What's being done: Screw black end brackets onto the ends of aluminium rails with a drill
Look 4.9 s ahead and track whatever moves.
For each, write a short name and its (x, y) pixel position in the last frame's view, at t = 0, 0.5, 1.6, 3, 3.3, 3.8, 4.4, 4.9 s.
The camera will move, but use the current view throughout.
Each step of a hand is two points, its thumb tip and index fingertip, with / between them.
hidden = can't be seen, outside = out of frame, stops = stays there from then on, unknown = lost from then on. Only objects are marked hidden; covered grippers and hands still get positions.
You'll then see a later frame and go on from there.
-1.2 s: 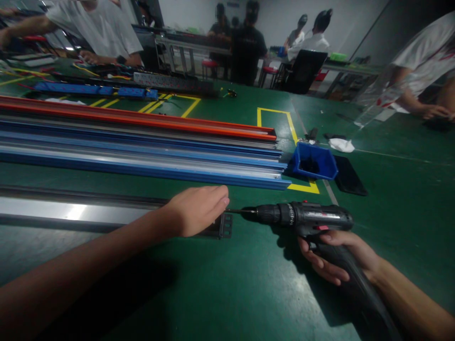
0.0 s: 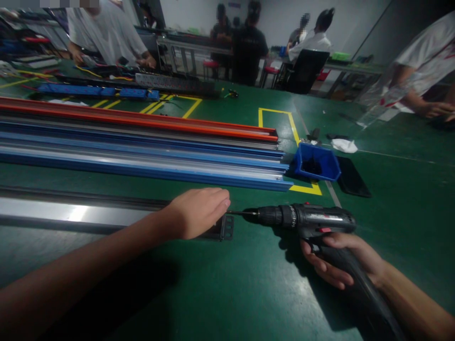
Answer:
black cordless drill: (319, 224) (321, 226) (324, 232) (324, 232) (324, 232) (324, 231) (321, 227) (319, 226)
right hand: (322, 239)/(308, 251) (325, 240)/(308, 251) (327, 251)/(312, 261) (327, 252)/(314, 262) (328, 251)/(314, 261) (327, 250)/(311, 259) (325, 244)/(310, 255) (323, 242)/(309, 253)

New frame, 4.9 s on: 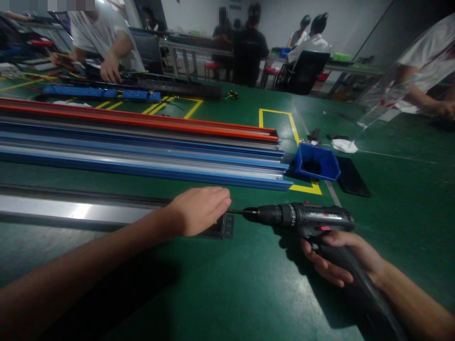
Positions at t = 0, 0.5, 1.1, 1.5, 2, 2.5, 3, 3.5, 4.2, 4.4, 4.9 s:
black cordless drill: (318, 224) (318, 223) (318, 222) (318, 223) (320, 225) (323, 230) (325, 232) (323, 230) stops
right hand: (321, 239)/(308, 250) (321, 236)/(307, 247) (321, 236)/(307, 247) (321, 237)/(307, 248) (323, 240)/(306, 250) (327, 248)/(306, 254) (329, 252)/(310, 258) (326, 249)/(312, 259) (325, 248)/(314, 258) (326, 249)/(311, 258) (326, 248)/(307, 256)

